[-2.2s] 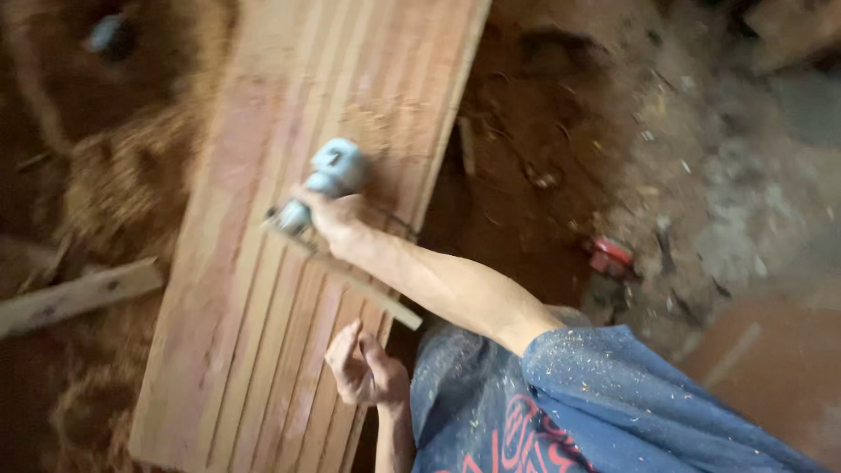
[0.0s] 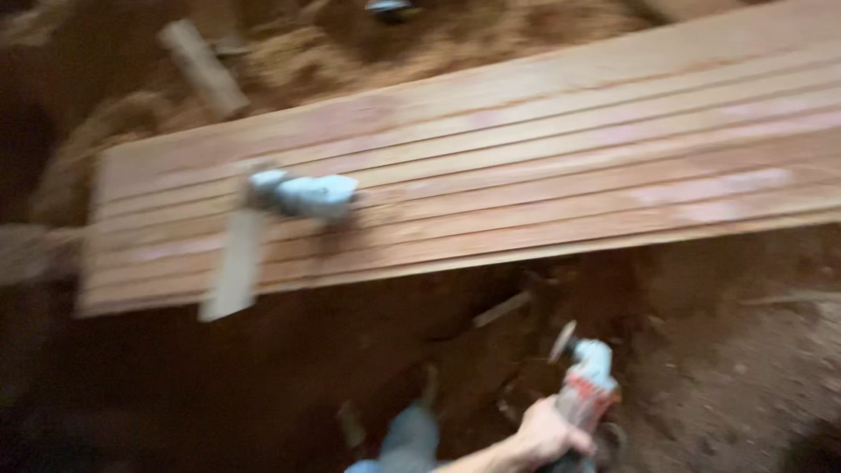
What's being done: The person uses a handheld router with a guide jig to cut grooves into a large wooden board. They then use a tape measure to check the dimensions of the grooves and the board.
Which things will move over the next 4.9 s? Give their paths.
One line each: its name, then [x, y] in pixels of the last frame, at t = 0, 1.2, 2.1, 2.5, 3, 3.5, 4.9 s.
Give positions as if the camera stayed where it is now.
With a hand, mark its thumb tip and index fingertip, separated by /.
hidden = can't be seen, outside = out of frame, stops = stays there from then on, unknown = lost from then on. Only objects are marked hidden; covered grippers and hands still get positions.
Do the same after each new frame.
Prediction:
grey and red angle grinder with sanding disc: [585, 394] [295, 332] [208, 186] [214, 172] [184, 184] [186, 175] [392, 130]
left hand: [584, 449]/[574, 422] [293, 411]/[306, 387] [163, 225]/[140, 199] [162, 219]/[137, 193] [161, 220]/[136, 192] [161, 222]/[141, 197] [244, 208]/[219, 193]
right hand: [588, 449]/[558, 441] [293, 314]/[306, 303] [194, 170]/[220, 182] [198, 162]/[221, 174] [172, 171]/[197, 178] [170, 162]/[197, 171] [375, 117]/[396, 127]

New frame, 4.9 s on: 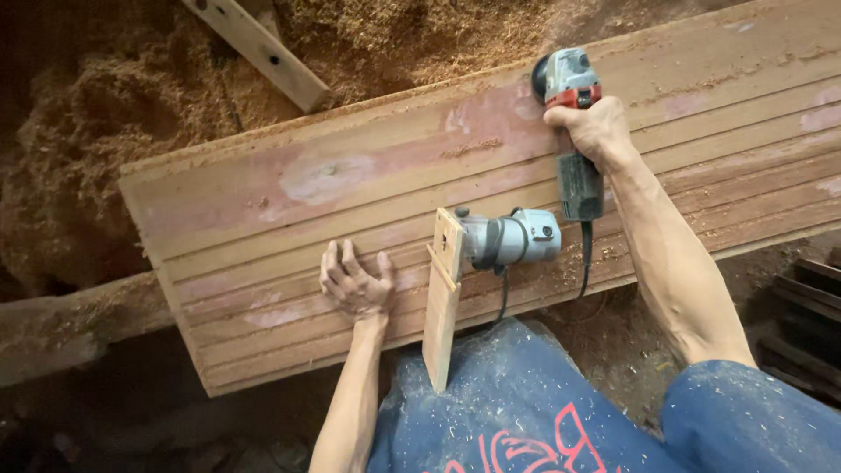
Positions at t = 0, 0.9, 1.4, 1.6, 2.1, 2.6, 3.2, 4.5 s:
grey and red angle grinder with sanding disc: [574, 131] [584, 131] [609, 157] [618, 198] [655, 331] [589, 415] [593, 403] hidden
left hand: [383, 250]/[347, 239] [379, 249]/[346, 235] [381, 249]/[348, 237] [385, 251]/[352, 239] [377, 259]/[345, 247] [442, 344]/[446, 330] [530, 378]/[525, 362] [568, 382]/[560, 369]
right hand: [552, 115]/[570, 122] [552, 122]/[567, 123] [585, 144]/[595, 146] [616, 168]/[605, 161] [708, 341]/[652, 309] [616, 434]/[595, 383] [580, 400]/[603, 402] [549, 355]/[559, 351]

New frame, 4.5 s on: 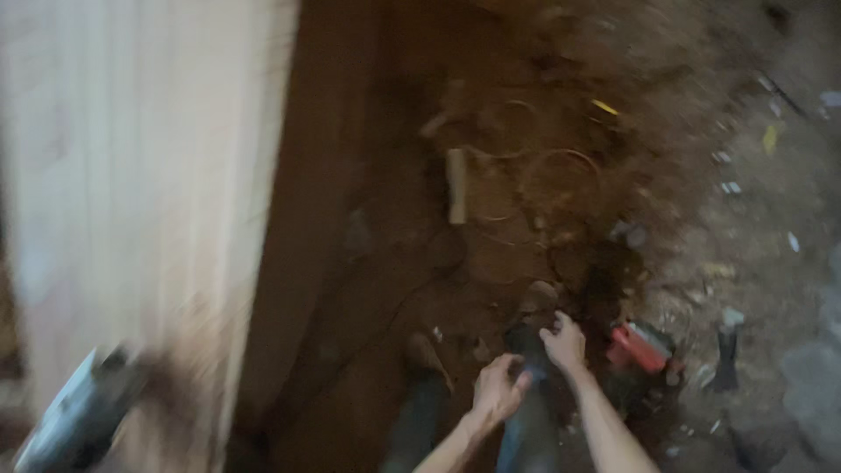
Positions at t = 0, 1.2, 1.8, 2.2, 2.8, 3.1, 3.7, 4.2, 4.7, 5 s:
light blue trim router with wooden guide jig: [72, 418] [102, 404] outside outside outside outside outside outside outside outside
left hand: [528, 375]/[518, 358] outside outside outside outside outside outside outside outside outside
right hand: [541, 326]/[557, 306] [116, 369]/[162, 351] outside outside outside outside outside outside outside outside

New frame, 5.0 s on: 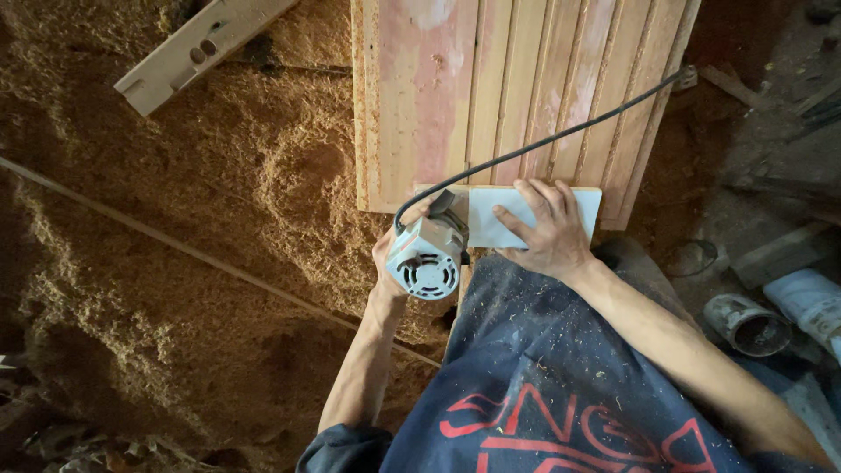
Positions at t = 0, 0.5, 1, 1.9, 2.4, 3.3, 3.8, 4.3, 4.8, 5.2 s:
light blue trim router with wooden guide jig: [428, 256] [428, 244] [426, 248] [426, 227] [433, 197] [438, 82] [440, 183] [454, 196] [481, 100] outside
left hand: [433, 244]/[423, 210] [466, 239]/[425, 193] [457, 238]/[425, 199] [443, 213]/[422, 183] [456, 194]/[424, 154] [479, 101]/[441, 33] [451, 194]/[427, 143] [459, 224]/[432, 164] [480, 132]/[441, 74] outside
right hand: [500, 245]/[495, 208] [493, 243]/[491, 204] [496, 242]/[493, 206] [485, 232]/[480, 189] [482, 220]/[482, 168] [499, 125]/[496, 67] [493, 196]/[491, 151] [490, 208]/[479, 167] [504, 134]/[502, 80] [516, 9]/outside

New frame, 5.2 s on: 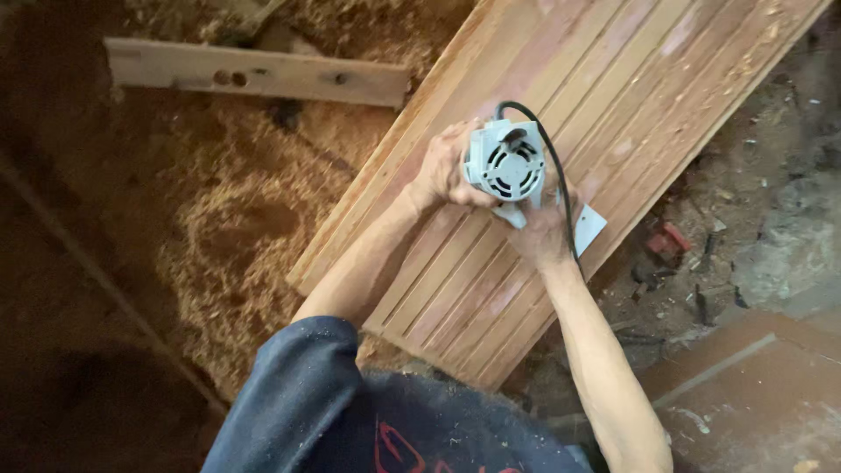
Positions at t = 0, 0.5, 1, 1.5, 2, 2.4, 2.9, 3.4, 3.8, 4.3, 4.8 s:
light blue trim router with wooden guide jig: [506, 163] [534, 118] [611, 11] outside [548, 83] [449, 196] [522, 108] outside outside outside outside
left hand: [495, 198]/[495, 132] [528, 157]/[532, 79] [606, 63]/outside [648, 9]/outside [543, 115]/[548, 40] [456, 191]/[452, 168] [524, 126]/[537, 84] [646, 8]/outside outside outside outside
right hand: [495, 215]/[511, 175] [517, 174]/[531, 138] [579, 93]/[606, 52] [607, 64]/[639, 10] [540, 156]/[565, 112] [478, 235]/[500, 190] [525, 169]/[543, 123] [605, 64]/[641, 5] [605, 58]/outside [619, 56]/outside [630, 32]/outside

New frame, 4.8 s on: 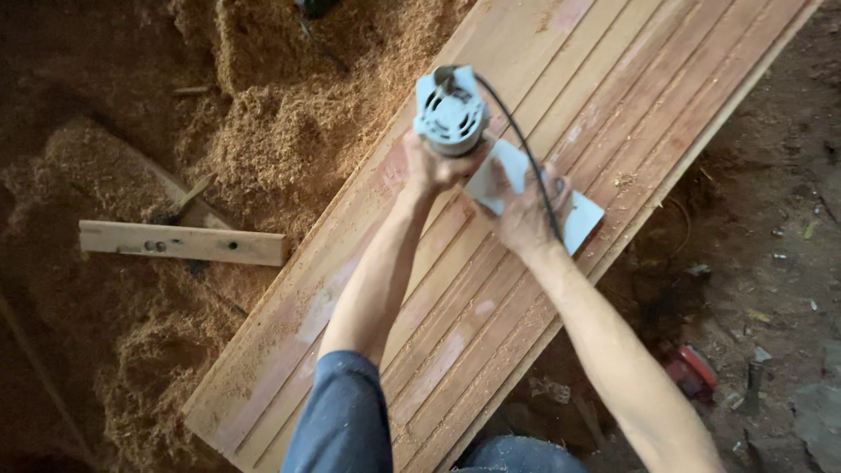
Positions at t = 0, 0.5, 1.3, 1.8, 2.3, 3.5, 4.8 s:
light blue trim router with wooden guide jig: [451, 116] [543, 2] outside outside outside [512, 44] outside
left hand: [484, 144]/[468, 110] [572, 31]/[537, 4] outside outside outside [561, 45]/[545, 12] outside
right hand: [478, 205]/[496, 161] [547, 118]/[569, 72] [611, 37]/outside outside outside [540, 123]/[561, 70] outside

